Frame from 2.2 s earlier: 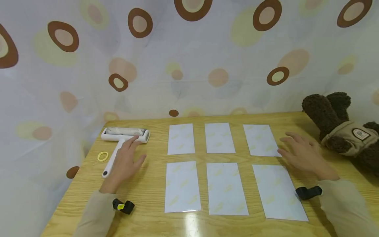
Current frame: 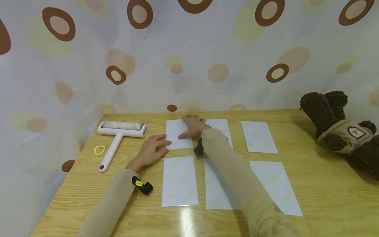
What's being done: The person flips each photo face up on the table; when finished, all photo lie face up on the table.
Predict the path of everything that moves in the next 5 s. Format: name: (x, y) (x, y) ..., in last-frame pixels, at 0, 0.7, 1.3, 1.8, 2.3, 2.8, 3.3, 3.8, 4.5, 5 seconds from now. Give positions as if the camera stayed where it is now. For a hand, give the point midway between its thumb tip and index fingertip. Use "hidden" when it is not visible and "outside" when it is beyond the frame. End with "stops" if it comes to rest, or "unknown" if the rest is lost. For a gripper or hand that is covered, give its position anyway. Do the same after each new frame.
photo of a man on a motorcycle: (179, 134) (180, 135) (176, 129) (175, 126) (175, 132) (178, 132) (178, 134) stops
left hand: (175, 145) (175, 145) (169, 136) (172, 133) (179, 134) (176, 142) (176, 145) (177, 144) (190, 139) (214, 141)
right hand: (185, 126) (185, 127) (184, 118) (184, 112) (186, 109) (190, 117) (190, 123) (191, 123) (218, 118) (226, 123)

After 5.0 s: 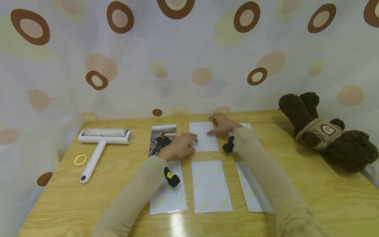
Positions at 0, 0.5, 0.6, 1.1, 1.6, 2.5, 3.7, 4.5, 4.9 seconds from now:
photo of a beach yoga pose: (204, 136) (206, 135) (206, 135) (205, 130) (205, 127) (205, 127) (204, 136) stops
left hand: (200, 144) (203, 144) (202, 143) (198, 135) (200, 129) (211, 134) (206, 144) (220, 138) (241, 144)
right hand: (211, 126) (211, 125) (211, 124) (218, 114) (213, 121) (214, 116) (215, 129) (227, 125) (240, 123)

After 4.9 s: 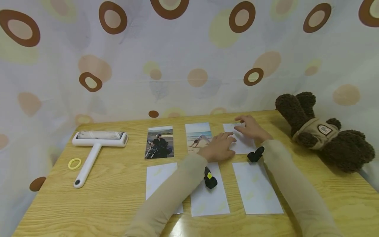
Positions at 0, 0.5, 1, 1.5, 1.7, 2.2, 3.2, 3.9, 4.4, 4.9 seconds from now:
left hand: (238, 144) (240, 147) (236, 140) (235, 133) (237, 130) (244, 124) (239, 146) (239, 146) (241, 146) (228, 154)
right hand: (237, 124) (242, 126) (245, 122) (247, 118) (243, 118) (244, 115) (250, 130) (249, 131) (246, 132) (228, 139)

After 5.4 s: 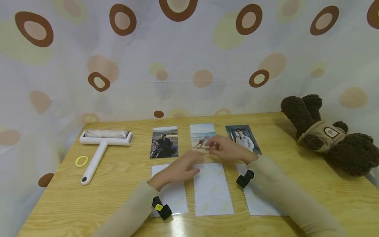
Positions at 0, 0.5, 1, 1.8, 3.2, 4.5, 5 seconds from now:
left hand: (205, 162) (176, 171) (166, 183) (160, 179) (170, 173) (165, 186) (164, 178)
right hand: (211, 148) (191, 159) (179, 167) (180, 171) (172, 158) (178, 171) (184, 169)

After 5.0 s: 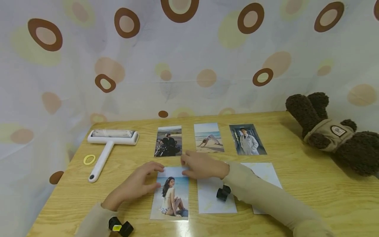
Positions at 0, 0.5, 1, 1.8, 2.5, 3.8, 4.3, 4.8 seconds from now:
photo of a person in a red sweater: (216, 191) (216, 191) (216, 191) (218, 188) (217, 182) (222, 187) stops
left hand: (168, 176) (184, 175) (209, 188) (209, 178) (211, 164) (217, 192) stops
right hand: (188, 168) (212, 168) (220, 165) (222, 171) (217, 156) (228, 161) stops

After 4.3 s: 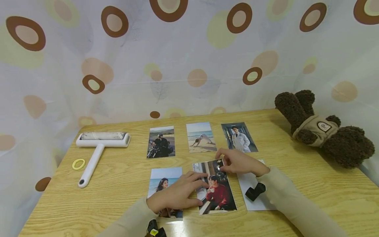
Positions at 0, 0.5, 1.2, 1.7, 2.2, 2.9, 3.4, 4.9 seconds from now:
photo of a lion: (255, 186) (255, 186) (255, 186) (255, 186) (258, 186) (258, 183) (261, 177) (260, 185)
left hand: (210, 191) (210, 192) (232, 182) (249, 185) (249, 186) (245, 168) (252, 164) (253, 181)
right hand: (221, 163) (220, 162) (236, 155) (254, 159) (259, 162) (262, 162) (257, 157) (259, 159)

